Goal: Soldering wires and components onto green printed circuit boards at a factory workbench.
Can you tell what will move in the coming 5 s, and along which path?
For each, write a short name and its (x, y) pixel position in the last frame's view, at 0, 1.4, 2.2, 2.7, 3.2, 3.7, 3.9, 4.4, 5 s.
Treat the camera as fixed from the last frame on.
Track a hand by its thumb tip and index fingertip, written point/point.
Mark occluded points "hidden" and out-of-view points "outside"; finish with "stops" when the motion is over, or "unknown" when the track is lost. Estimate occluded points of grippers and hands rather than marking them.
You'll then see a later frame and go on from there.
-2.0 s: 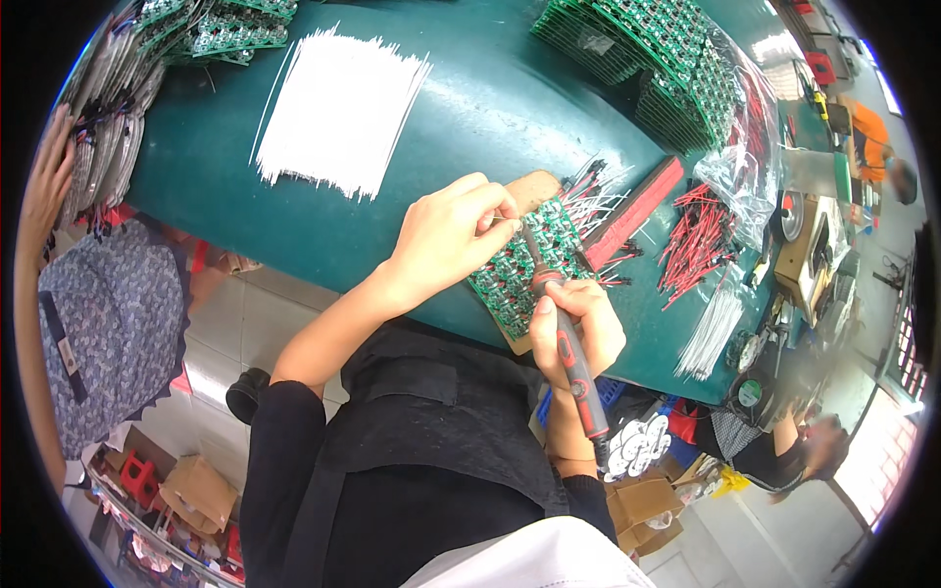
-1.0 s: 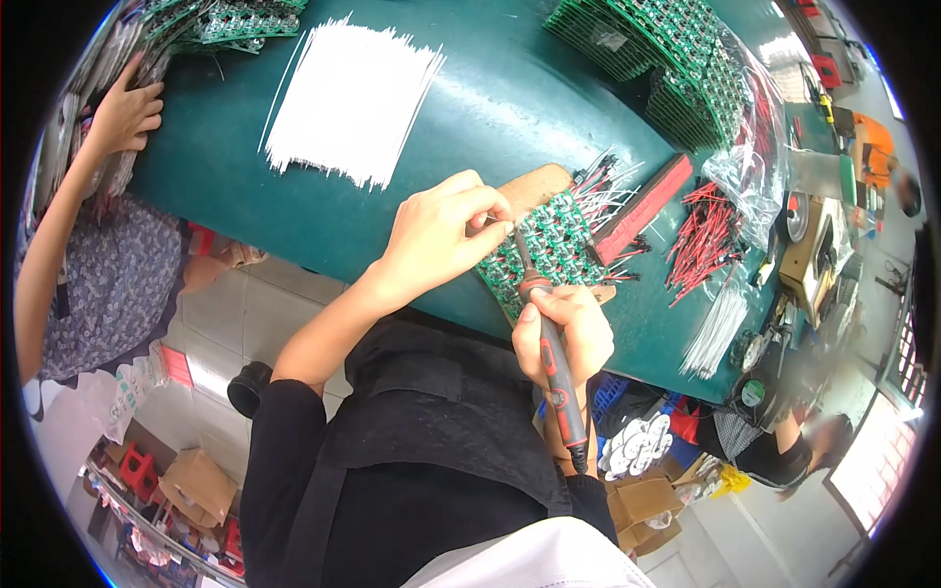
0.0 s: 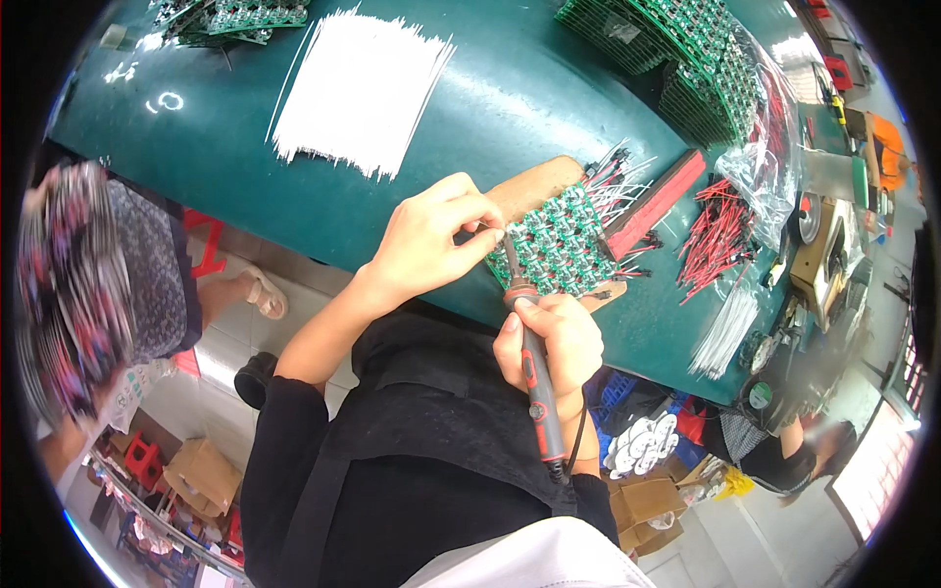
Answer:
grey and red soldering iron: (532, 353) (575, 359) (552, 321) (596, 334) (600, 335) (531, 298) (527, 301) (555, 368) (559, 365)
thin solder wire: (490, 228) (437, 222) (456, 240) (536, 267) (540, 264) (472, 266) (465, 254) (480, 259) (478, 258)
green circuit board panel with attached wires: (553, 248) (553, 248) (553, 245) (577, 235) (581, 234) (546, 238) stops
left hand: (490, 233)/(493, 226) (449, 226)/(447, 211) (466, 233)/(465, 225) (538, 267)/(535, 256) (542, 259)/(541, 253) (474, 268)/(477, 251) (465, 259)/(463, 243) (475, 260)/(473, 255) (475, 258)/(473, 253)
right hand: (515, 313)/(524, 304) (556, 337)/(574, 319) (513, 300)/(531, 313) (547, 293)/(581, 306) (553, 292)/(588, 306) (501, 278)/(510, 281) (500, 286)/(511, 287) (534, 348)/(531, 326) (530, 337)/(541, 311)

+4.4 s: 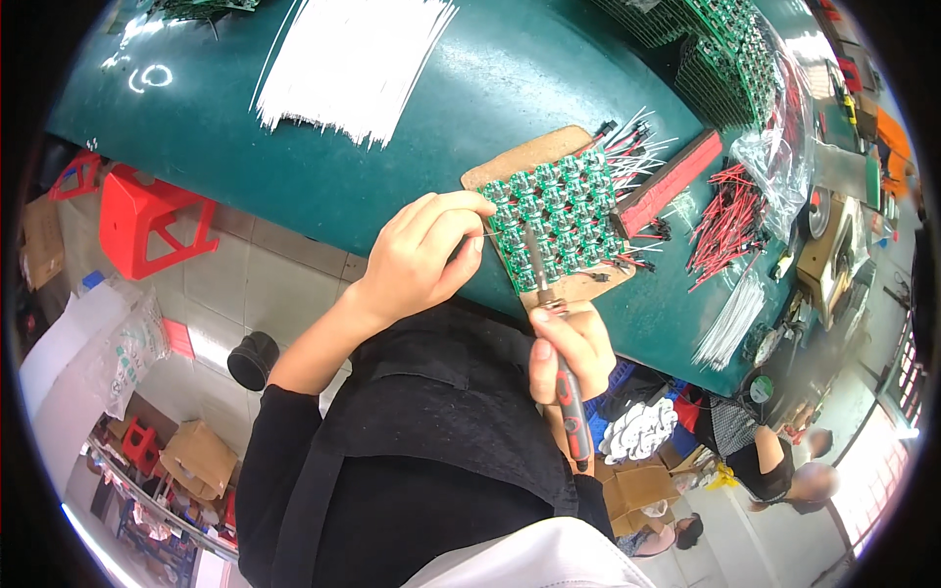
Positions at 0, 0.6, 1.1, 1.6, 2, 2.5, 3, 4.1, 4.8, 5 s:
grey and red soldering iron: (560, 357) (566, 355) (582, 305) (599, 306) (648, 329) (630, 317) (633, 305) (594, 317) (655, 352) (651, 354)
thin solder wire: (479, 235) (477, 233) (514, 238) (528, 237) (508, 238) (508, 237) (507, 237) (537, 179) hidden hidden
green circuit board panel with attached wires: (551, 220) (554, 220) (569, 219) (580, 220) (567, 224) (568, 222) (568, 224) (576, 233) (634, 246) (631, 244)
left hand: (474, 236)/(472, 230) (474, 233)/(473, 228) (512, 233)/(517, 220) (526, 231)/(528, 224) (513, 233)/(514, 223) (506, 229)/(510, 226) (506, 226)/(510, 226) (535, 184)/(561, 166) (610, 210)/(628, 198) (602, 220)/(618, 211)
right hand: (537, 335)/(535, 310) (534, 323)/(547, 294) (531, 275)/(570, 282) (541, 278)/(586, 290) (645, 355)/(647, 291) (619, 329)/(612, 278) (629, 322)/(615, 269) (536, 291)/(571, 319) (606, 325)/(652, 344) (598, 325)/(646, 345)

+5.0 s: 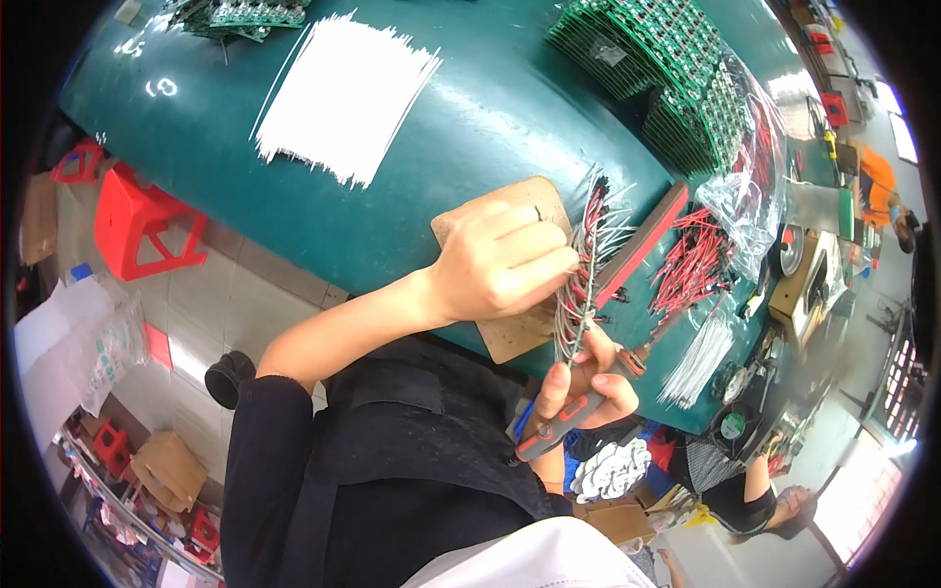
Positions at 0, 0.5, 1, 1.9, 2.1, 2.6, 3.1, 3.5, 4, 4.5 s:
grey and red soldering iron: (603, 390) (641, 349) (629, 341) (585, 365) (595, 372) (633, 394) (626, 390) (654, 369) (632, 341) (629, 337)
green circuit board panel with attached wires: (584, 287) (560, 304) (555, 301) (564, 293) (572, 298) (612, 318) (599, 316) (562, 308) (549, 307) (551, 308)
left hand: (559, 265)/(571, 256) (541, 254)/(563, 245) (542, 254)/(563, 246) (537, 238)/(555, 227) (558, 223)/(579, 214) (615, 240)/(631, 232) (589, 249)/(608, 246) (570, 242)/(596, 240) (566, 235)/(589, 235) (567, 235)/(591, 235)
right hand: (552, 361)/(599, 381) (653, 358)/(648, 335) (638, 349)/(633, 326) (508, 349)/(580, 363) (519, 360)/(586, 370) (591, 393)/(632, 384) (565, 383)/(620, 379) (659, 393)/(657, 336) (630, 350)/(628, 318) (630, 343)/(624, 310)

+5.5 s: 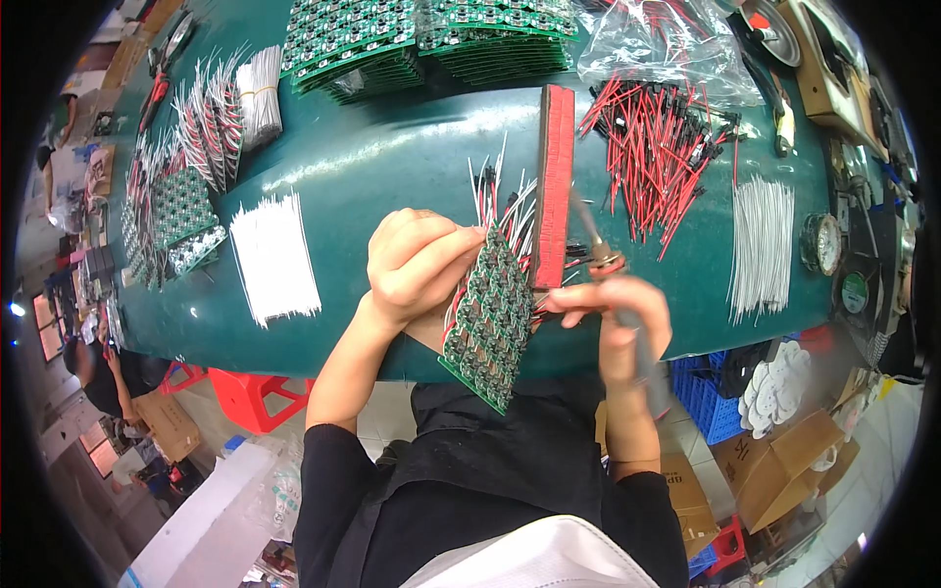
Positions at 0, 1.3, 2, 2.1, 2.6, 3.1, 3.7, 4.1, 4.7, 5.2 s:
grey and red soldering iron: (625, 301) (574, 285) (562, 280) (560, 279) (563, 282) (612, 296) (619, 292) (619, 293) (614, 287) (619, 317)
thin solder wire: hidden (410, 395) (409, 398) (409, 398) (413, 401) (412, 399) (413, 403) (417, 406) (393, 396) (208, 325)
green circuit board panel with attached wires: (490, 319) (459, 295) (459, 296) (458, 295) (458, 292) (462, 288) (460, 288) (459, 284) (433, 293) (117, 254)
long red bar: (553, 187) (545, 181) (545, 182) (543, 181) (547, 178) (569, 177) (578, 177) (576, 177) (577, 171) (564, 187)
left hand: (474, 241)/(476, 230) (409, 322)/(395, 317) (408, 319)/(397, 317) (407, 318)/(396, 314) (406, 316)/(394, 312) (406, 313)/(395, 310) (403, 313)/(395, 309) (414, 320)/(397, 294) (373, 325)/(369, 294) (130, 302)/(132, 295)
right hand: (599, 343)/(591, 285) (547, 294)/(550, 289) (555, 293)/(545, 290) (556, 290)/(545, 287) (557, 298)/(536, 290) (598, 297)/(591, 299) (606, 295)/(605, 291) (603, 287)/(603, 288) (604, 283)/(604, 285) (604, 281)/(620, 276)

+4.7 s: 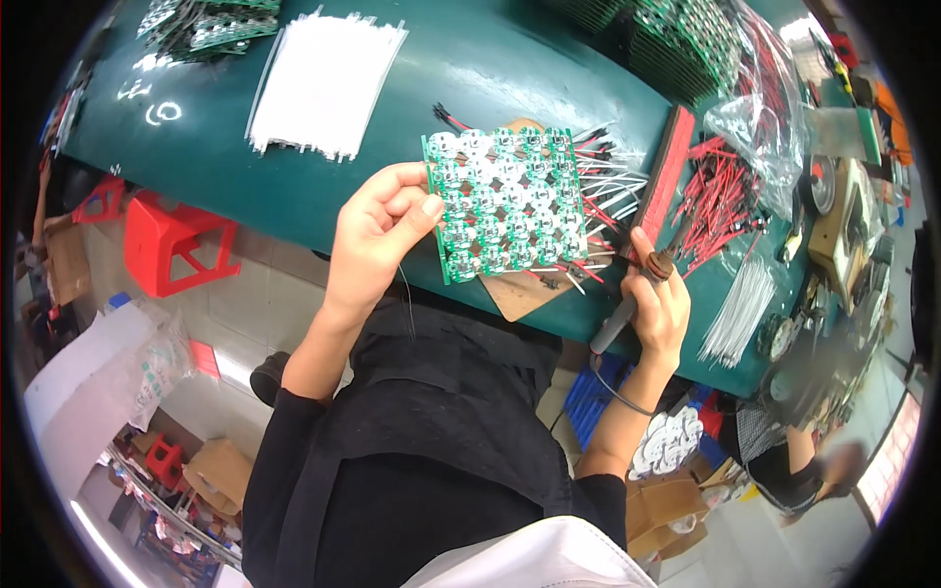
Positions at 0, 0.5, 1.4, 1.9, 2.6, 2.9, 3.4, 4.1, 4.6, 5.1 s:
grey and red soldering iron: (647, 282) (669, 296) (780, 366) (782, 348) (790, 364) stops
thin solder wire: (407, 294) (190, 118) (209, 183) (221, 211) (213, 205) hidden hidden hidden hidden hidden
green circuit board panel with attached wires: (506, 203) hidden outside stops
brown fibreboard pad: (515, 218) (515, 218) (515, 218) (515, 218) (515, 218) (515, 218) (515, 218) (492, 221) (579, 92) outside
green circuit board panel: hidden hidden hidden hidden hidden (711, 10) (688, 3) hidden (642, 163) (527, 191)
left hand: (432, 201)/(437, 168) (124, 45)/(129, 42) (178, 199)/(181, 188) (214, 218)/(214, 227) (208, 210)/(206, 215) (216, 206)/(218, 201) (253, 226)/(236, 210) (466, 314)/(507, 306) (395, 67)/(418, 42) outside
right hand: (630, 276)/(636, 277) (646, 273)/(667, 275) (775, 392)/(776, 371) (775, 371)/(782, 359) (843, 291)/(847, 276) (696, 46)/(710, 8) (636, 8)/outside unknown

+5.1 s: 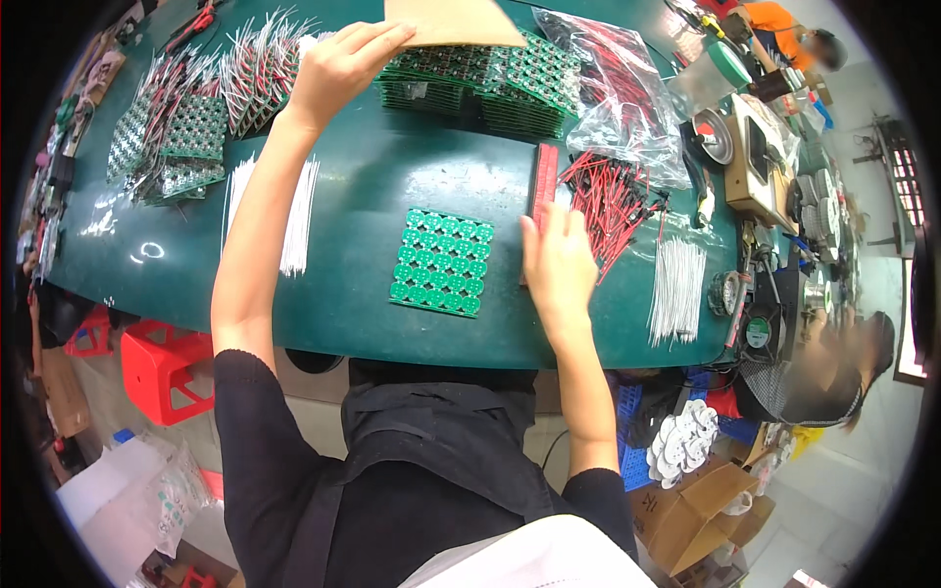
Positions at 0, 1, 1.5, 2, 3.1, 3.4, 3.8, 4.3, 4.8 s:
brown fibreboard pad: (448, 18) (467, 76) stops
long red bar: (541, 210) (511, 202) stops
green circuit board panel: (441, 262) (425, 299) stops
red wire with black connector: hidden (625, 273) (387, 285) (359, 270) (369, 260) (374, 230) stops
red wire with black connector: hidden hidden hidden (604, 266) (625, 269) (570, 271) (396, 305) (379, 272) (379, 276)
red wire with black connector: hidden hidden hidden hidden (556, 267) (556, 267) (556, 267) (581, 263) (611, 263)
left hand: (389, 45)/(414, 23) (445, 341)/(463, 296) (423, 306)/(423, 298) (388, 269)/(383, 263) (393, 268)/(385, 268) (400, 266)/(380, 247) (437, 314)/(435, 296) (404, 270)/(400, 261) (404, 271)/(400, 263)
right hand: (522, 225)/(546, 211) (608, 307)/(612, 310) (511, 296)/(528, 284) (610, 286)/(607, 294) (590, 291)/(583, 279) (534, 300)/(525, 291) (450, 312)/(448, 292) (573, 294)/(587, 294) (591, 292)/(592, 289)

